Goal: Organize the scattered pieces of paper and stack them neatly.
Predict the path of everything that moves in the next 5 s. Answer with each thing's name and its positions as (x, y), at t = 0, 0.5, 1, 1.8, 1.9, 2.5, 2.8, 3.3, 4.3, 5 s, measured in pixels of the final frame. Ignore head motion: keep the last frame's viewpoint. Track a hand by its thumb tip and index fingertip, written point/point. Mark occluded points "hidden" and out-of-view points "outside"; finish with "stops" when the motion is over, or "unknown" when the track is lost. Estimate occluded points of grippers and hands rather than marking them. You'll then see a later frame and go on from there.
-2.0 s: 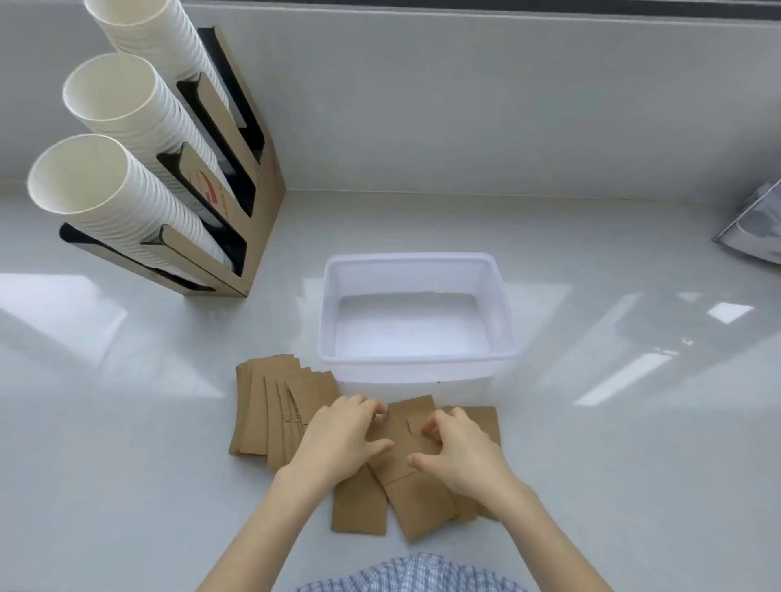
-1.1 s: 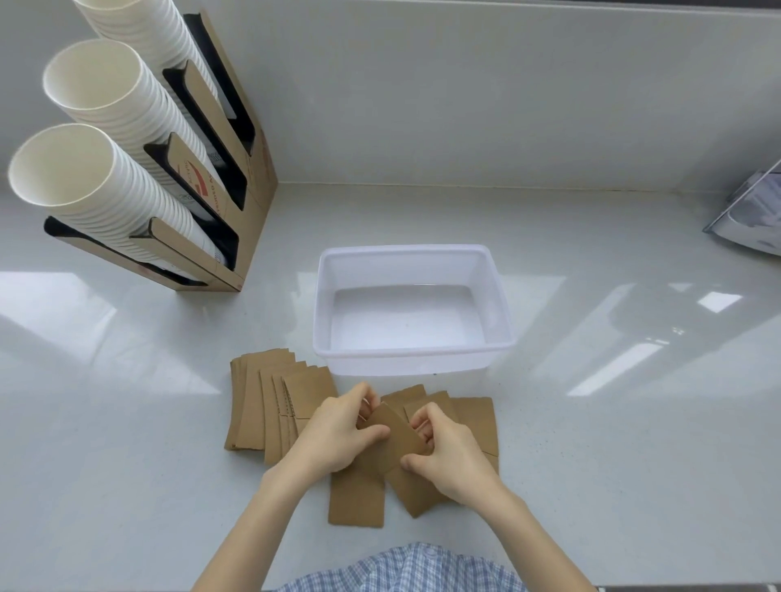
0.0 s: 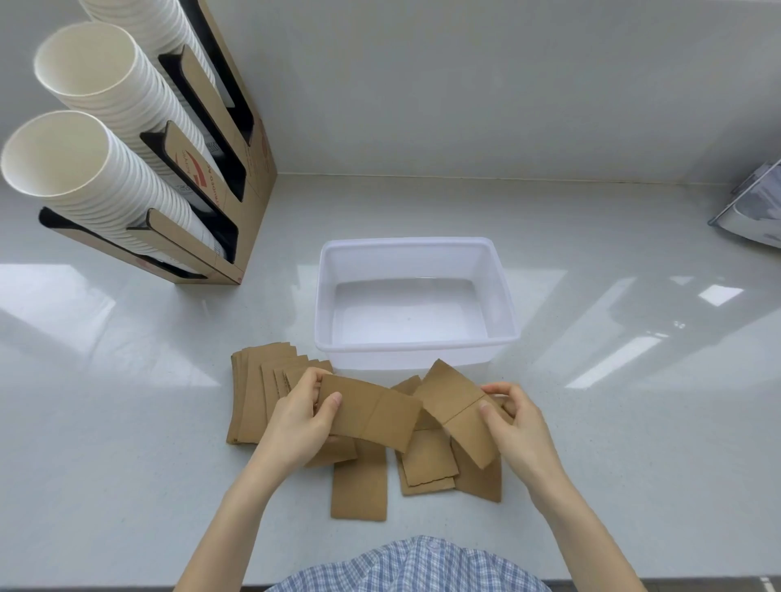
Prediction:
brown cardboard sleeve: (461, 411) (460, 404) (409, 416) (355, 399) (355, 399) (351, 396) (353, 399) (346, 400) hidden hidden
brown cardboard sleeve: (426, 446) (426, 446) (426, 446) (418, 436) (419, 437) (460, 419) (480, 396) (429, 394) (376, 403) (348, 395)
brown cardboard sleeve: hidden hidden hidden hidden hidden (429, 453) (429, 453) (429, 453) (429, 453) (420, 426)
left hand: (337, 385)/(343, 381) (335, 391)/(339, 383) (361, 389)/(375, 397) (322, 383)/(328, 375) (323, 383)/(328, 375) (319, 380)/(325, 374) (321, 380)/(329, 377) (334, 386)/(345, 380) (346, 386)/(346, 382) (318, 381)/(315, 372)
right hand: (480, 397)/(477, 390) (475, 388)/(468, 384) (418, 396)/(417, 386) (413, 461)/(447, 424) (416, 460)/(447, 425) (493, 403)/(491, 392) (517, 379)/(507, 373) (464, 377)/(456, 375) (431, 405)/(444, 391) (431, 443)/(446, 420)

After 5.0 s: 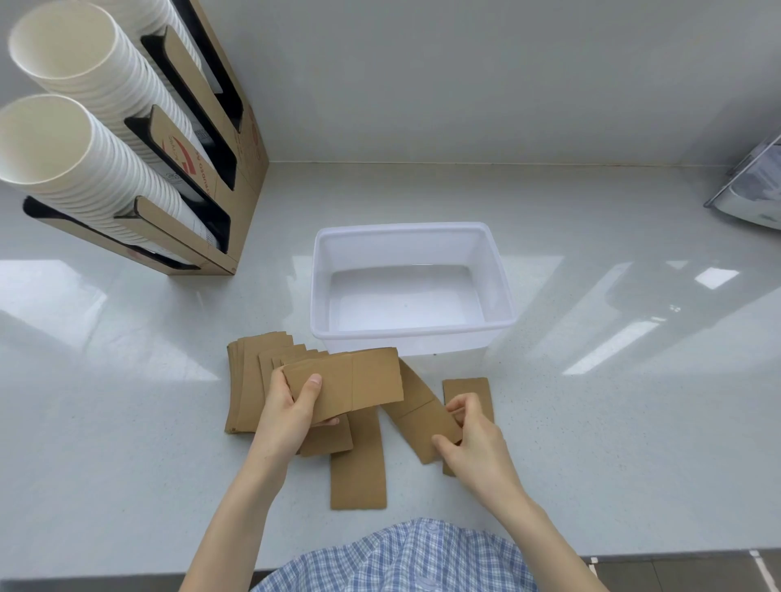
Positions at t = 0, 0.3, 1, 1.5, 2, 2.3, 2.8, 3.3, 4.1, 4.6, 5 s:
brown cardboard sleeve: (419, 411) (454, 391) (403, 390) (384, 389) (374, 385) (349, 376) (333, 386) hidden hidden hidden hidden
brown cardboard sleeve: (469, 421) (469, 421) (469, 421) (469, 421) (462, 415) (472, 397) (402, 391) (358, 385) (319, 387) (327, 386) (336, 390)
brown cardboard sleeve: (358, 460) (358, 460) (358, 460) (358, 460) (358, 460) (358, 460) (358, 460) (358, 460) (362, 459) (432, 401) (451, 386)
left hand: (315, 369)/(313, 361) (314, 368)/(312, 360) (345, 370)/(361, 371) (357, 377)/(348, 362) (346, 374)/(339, 361) (321, 369)/(313, 355) (339, 374)/(345, 365) (333, 375)/(313, 356) (298, 371)/(289, 355) (303, 373)/(295, 356) (312, 374)/(305, 356)
right hand: (430, 429)/(445, 405) (491, 388)/(489, 378) (440, 371)/(439, 360) (449, 395)/(473, 384) (455, 434)/(483, 407) (493, 400)/(489, 386) (424, 374)/(410, 359) (408, 367)/(407, 341) (365, 454)/(396, 415) (450, 397)/(441, 381) (479, 382)/(465, 371)

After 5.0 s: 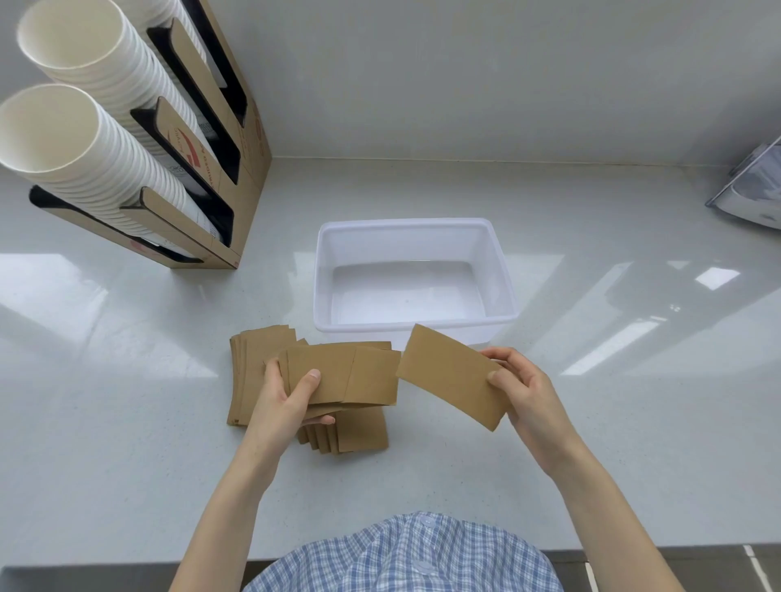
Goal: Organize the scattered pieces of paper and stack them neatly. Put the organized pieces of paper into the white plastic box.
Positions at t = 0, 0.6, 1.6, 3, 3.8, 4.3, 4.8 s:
brown cardboard sleeve: (454, 376) (399, 389) (397, 417) (295, 399) (277, 423) hidden hidden
stack of brown cardboard sleeves: (267, 381) (267, 381) (292, 390) (264, 389) (246, 390) (373, 355) (378, 371)
left hand: (316, 365)/(308, 348) (373, 374)/(360, 359) (269, 350)/(261, 335) (293, 386)/(242, 366) (285, 430)/(262, 373) (393, 411)/(371, 339) (399, 423)/(376, 360)
right hand: (481, 374)/(467, 363) (417, 377)/(415, 351) (392, 399)/(390, 398) (292, 382)/(321, 373) (290, 414)/(311, 347) (380, 412)/(415, 328) (382, 425)/(403, 343)

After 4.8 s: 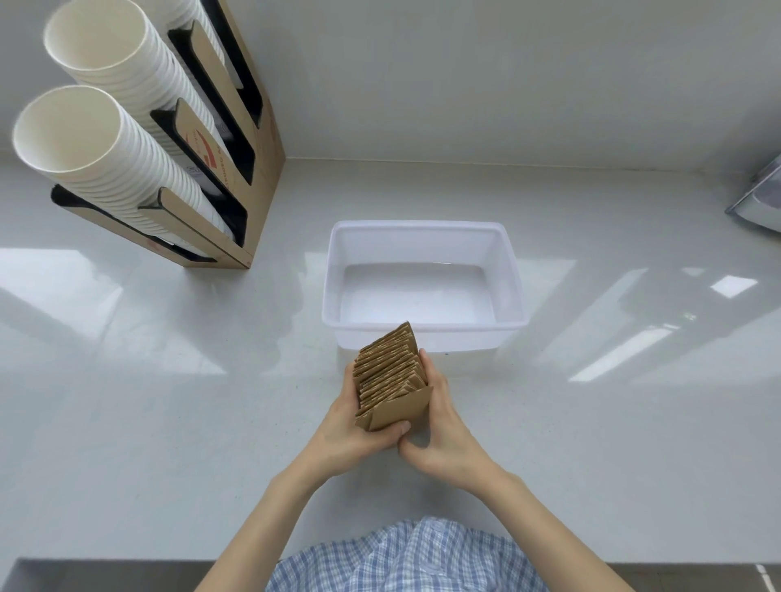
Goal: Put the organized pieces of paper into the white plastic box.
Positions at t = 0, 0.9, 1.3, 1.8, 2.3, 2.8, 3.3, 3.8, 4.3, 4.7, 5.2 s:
stack of brown cardboard sleeves: (393, 378) (390, 384) (410, 386) (419, 396) (417, 393) (417, 397) (418, 400) (414, 403) (406, 409) (412, 397) (409, 306)
left hand: (409, 429)/(387, 365) (381, 408)/(352, 351) (389, 427)/(365, 350) (401, 437)/(361, 351) (414, 434)/(372, 353) (412, 436)/(372, 358) (403, 438)/(373, 356) (399, 442)/(370, 370) (399, 443)/(379, 377) (396, 418)/(388, 344) (358, 277)/(371, 264)
right hand: (392, 430)/(414, 348) (405, 429)/(403, 380) (431, 423)/(451, 333) (432, 430)/(471, 339) (445, 374)/(456, 343) (430, 410)/(461, 354) (428, 436)/(464, 349) (426, 440)/(433, 351) (407, 437)/(405, 367) (408, 417)/(416, 360) (407, 308)/(401, 301)

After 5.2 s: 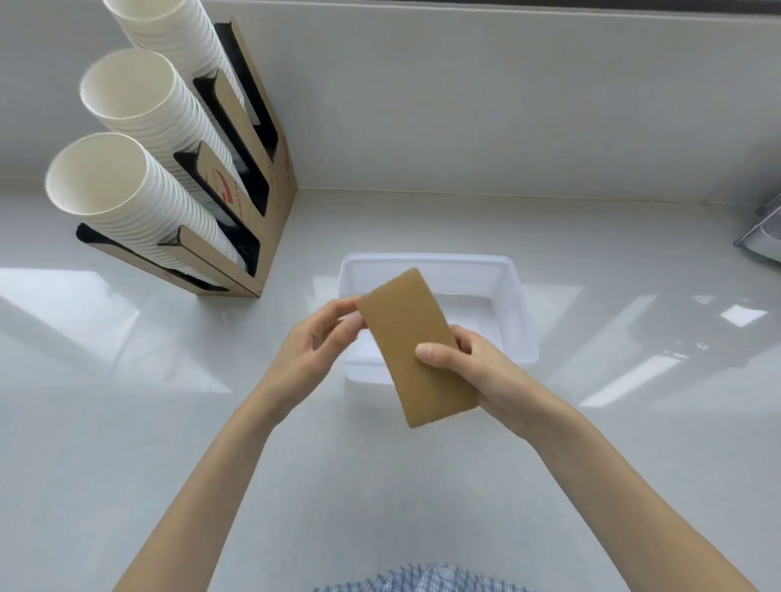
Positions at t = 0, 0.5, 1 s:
stack of brown cardboard sleeves: (419, 348) (396, 292) (369, 320)
left hand: (369, 321)/(381, 305) (338, 302)/(331, 289) (337, 304)/(334, 292)
right hand: (417, 352)/(410, 340) (386, 283)/(383, 304) (353, 302)/(366, 323)

